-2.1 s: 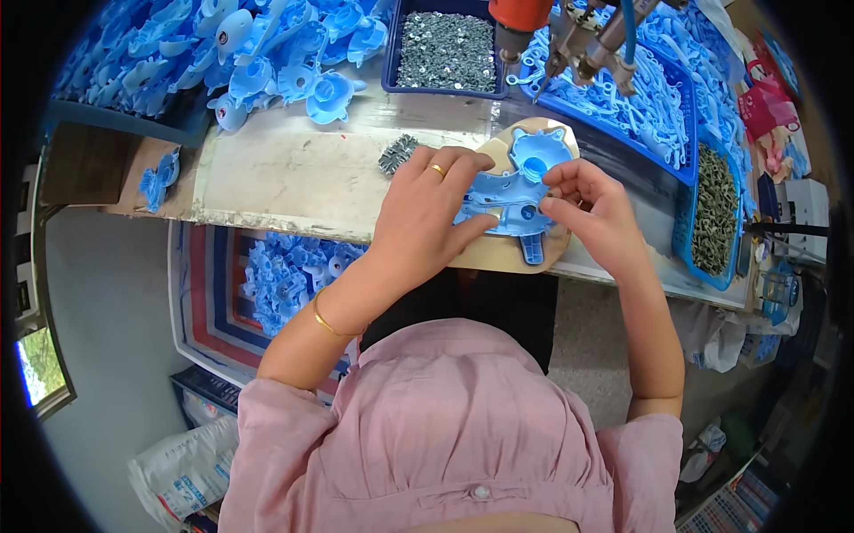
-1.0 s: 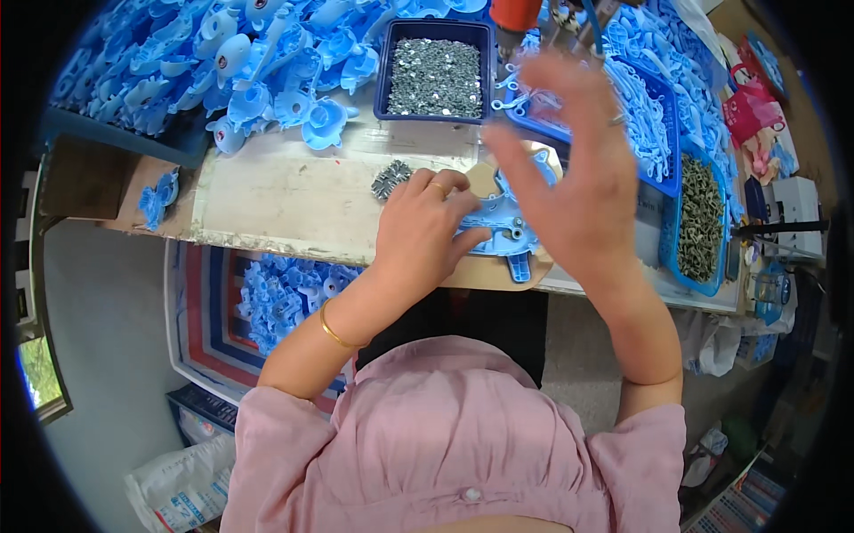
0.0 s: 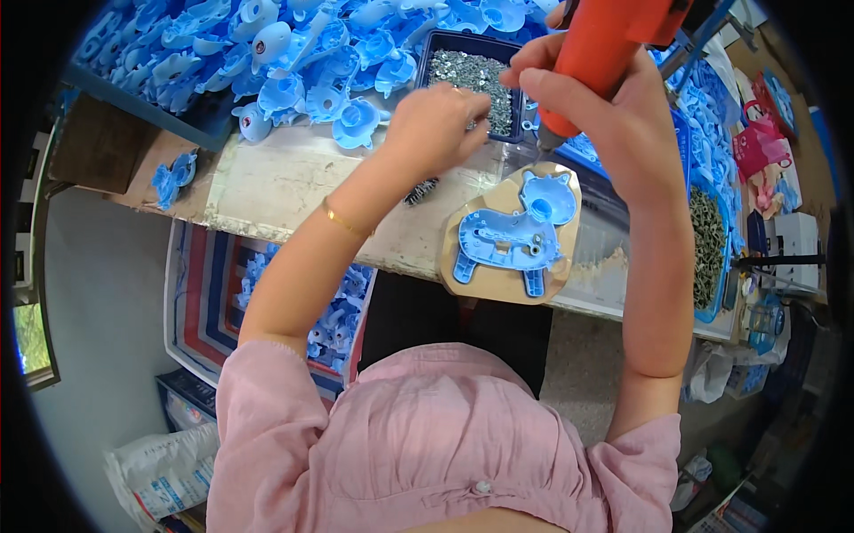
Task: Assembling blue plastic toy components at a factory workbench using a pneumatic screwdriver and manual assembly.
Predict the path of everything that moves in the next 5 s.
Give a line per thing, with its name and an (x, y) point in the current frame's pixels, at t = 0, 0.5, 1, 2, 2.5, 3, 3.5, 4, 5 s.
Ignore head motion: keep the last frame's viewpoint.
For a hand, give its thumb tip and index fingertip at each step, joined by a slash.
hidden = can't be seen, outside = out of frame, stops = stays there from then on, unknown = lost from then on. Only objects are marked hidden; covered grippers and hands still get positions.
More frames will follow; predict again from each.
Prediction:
orange electric screwdriver: (598, 56) (638, 93) (619, 118) (566, 118) (569, 39) stops
black and silver pneumatic screwdriver: (604, 92) (604, 92) (604, 92) (604, 92) (617, 46) (643, 105) (665, 188) (702, 106) outside
blue toy animal half shell: (515, 233) (515, 233) (509, 243) (490, 242) (527, 240) (532, 239) (535, 232) (561, 237) hidden
left hand: (479, 124)/(470, 121) (512, 224)/(509, 212) (503, 256)/(503, 201) (490, 260)/(487, 200) (500, 267)/(502, 203) (517, 277)/(524, 244) (518, 277)/(518, 253) (512, 281)/(515, 265) (527, 281)/(556, 235)
right hand: (518, 73)/(544, 29) (541, 127)/(547, 75) (517, 164)/(521, 119) (476, 170)/(488, 147) (731, 25)/(726, 1) unknown

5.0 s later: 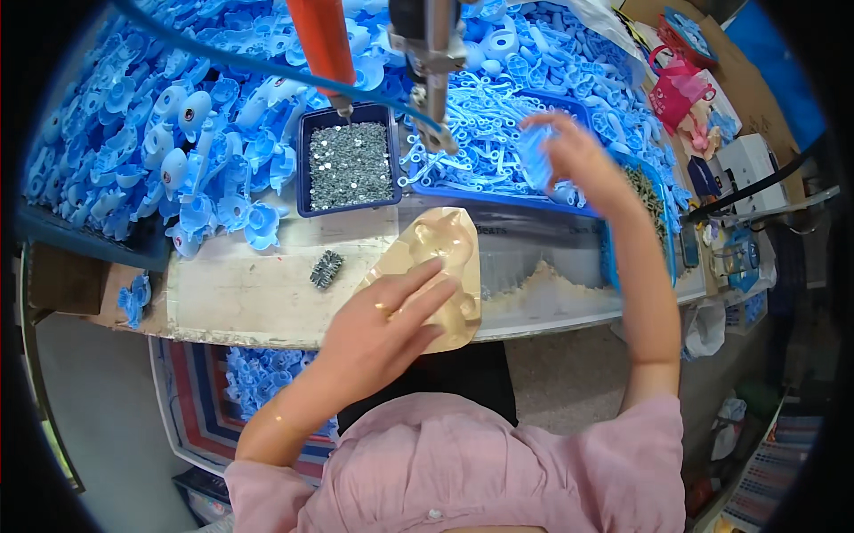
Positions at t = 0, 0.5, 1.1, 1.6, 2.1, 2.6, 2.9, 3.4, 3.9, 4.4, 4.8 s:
blue toy animal half shell: (262, 223) (262, 223) (262, 223) (262, 223) (262, 223) (254, 202) (414, 254) (432, 278) (432, 278) (431, 283) (429, 288)
blue toy leg piece: (536, 156) (463, 286) (397, 287) (386, 311) (375, 334) stops
blue toy leg piece: hidden hidden hidden (483, 296) (453, 316) (450, 315) (456, 327) stops
left hand: (438, 334)/(449, 286) (443, 329)/(458, 299) (388, 325)/(391, 295) (387, 346)/(393, 324) (312, 257)/(302, 239) (239, 249)/(239, 248) (317, 294)/(333, 281) (399, 330)/(371, 265) (395, 330)/(376, 272) (387, 329)/(368, 273) (390, 324)/(377, 276)
right hand: (551, 144)/(535, 123) (624, 134)/(623, 126) (649, 117)/(639, 105) (500, 267)/(484, 267) (472, 303)/(456, 302) (467, 293)/(452, 285) (451, 260)/(450, 200) (433, 324)/(411, 305) (441, 324)/(414, 306) (472, 230)/(468, 207) (558, 146)/(562, 137)

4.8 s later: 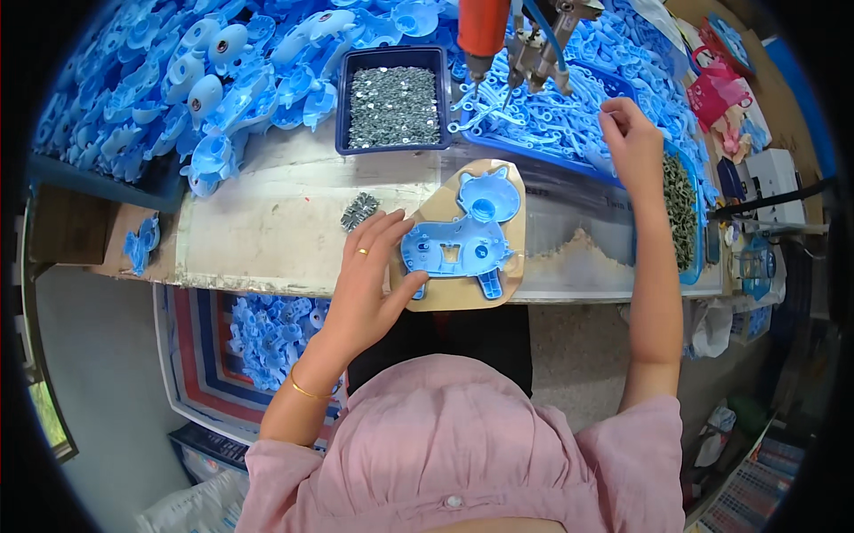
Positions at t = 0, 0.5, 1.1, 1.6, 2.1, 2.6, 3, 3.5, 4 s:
thin blue link rod with ring: hidden (588, 158) (460, 236) (471, 241) (482, 263) (486, 275) (471, 259) (459, 243) (459, 248)
small metal spring: hidden hidden hidden (677, 218) (509, 254) (506, 267) (500, 251) (487, 242) (487, 247)
left hand: (421, 276)/(412, 223) (476, 259)/(479, 220) (458, 214)/(476, 215) (471, 235)/(483, 232) (494, 262)/(485, 241) (500, 277)/(485, 259) (481, 268)/(470, 239) (435, 252)/(429, 217) (432, 254)/(428, 231)
right hand: (600, 117)/(604, 108) (599, 181)/(594, 175) (669, 232)/(671, 226) (675, 209)/(674, 210) (523, 255)/(516, 252) (520, 264)/(516, 247) (502, 260)/(503, 233) (490, 243)/(493, 225) (490, 249)/(492, 232)

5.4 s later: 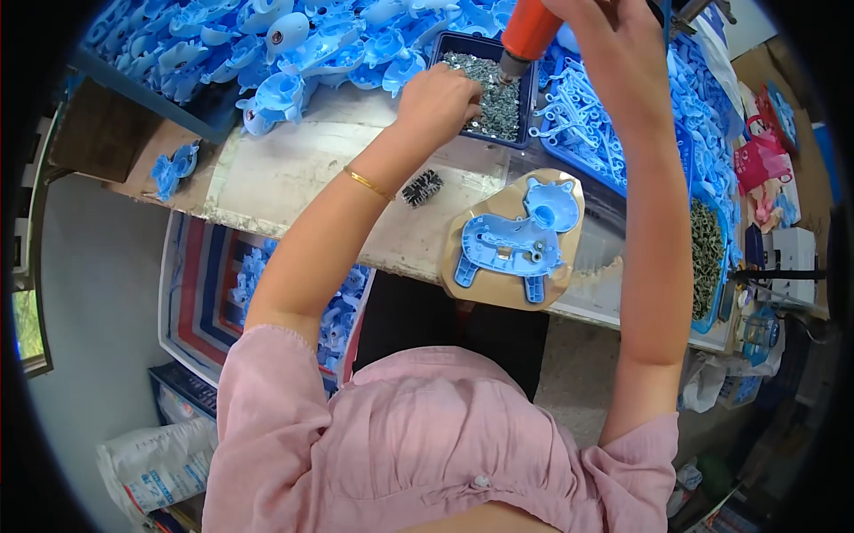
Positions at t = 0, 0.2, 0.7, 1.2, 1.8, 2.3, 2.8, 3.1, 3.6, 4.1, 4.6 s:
orange electric screwdriver: (532, 27) (575, 36) (610, 48) (632, 71) (656, 109) (593, 119) (587, 138) (587, 120) (529, 43) stops
black and silver pneumatic screwdriver: (697, 13) (697, 13) hidden hidden hidden hidden hidden hidden hidden (704, 143) (660, 188)
blue toy animal half shell: (516, 239) (516, 239) (516, 239) (516, 239) (516, 239) (505, 248) (500, 249) (507, 244) (527, 243) (534, 241) (524, 236)
left hand: (477, 117)/(469, 102) (480, 118)/(469, 105) (493, 120)/(487, 105) (510, 168)/(499, 153) (530, 232)/(521, 218) (495, 265)/(491, 199) (494, 263)/(492, 200) (495, 265)/(492, 201) (506, 282)/(513, 231) (520, 290)/(527, 260) (517, 283)/(522, 261)
right hand: outside outside (588, 56)/(581, 23) (577, 67)/(575, 47) (590, 121)/(574, 81) (507, 150)/(502, 135) (494, 172)/(500, 171) (505, 158)/(510, 147) unknown

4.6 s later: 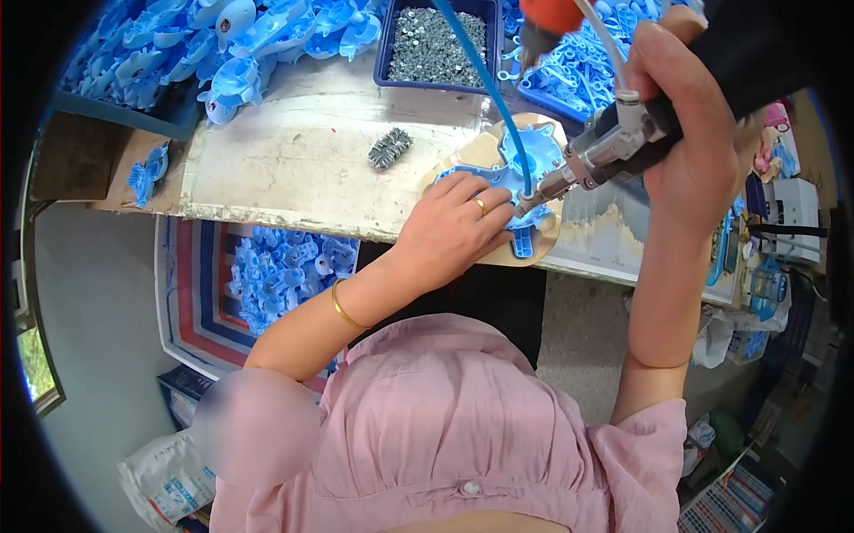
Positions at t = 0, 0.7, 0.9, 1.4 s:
black and silver pneumatic screwdriver: (654, 123) (658, 29) outside outside
blue toy animal half shell: (507, 187) (522, 196) (322, 265) hidden
blue toy leg piece: (522, 241) (503, 278) (312, 335) hidden
left hand: (505, 239)/(507, 214) (466, 257)/(467, 236) (298, 328)/(291, 295) (429, 273)/(448, 216)

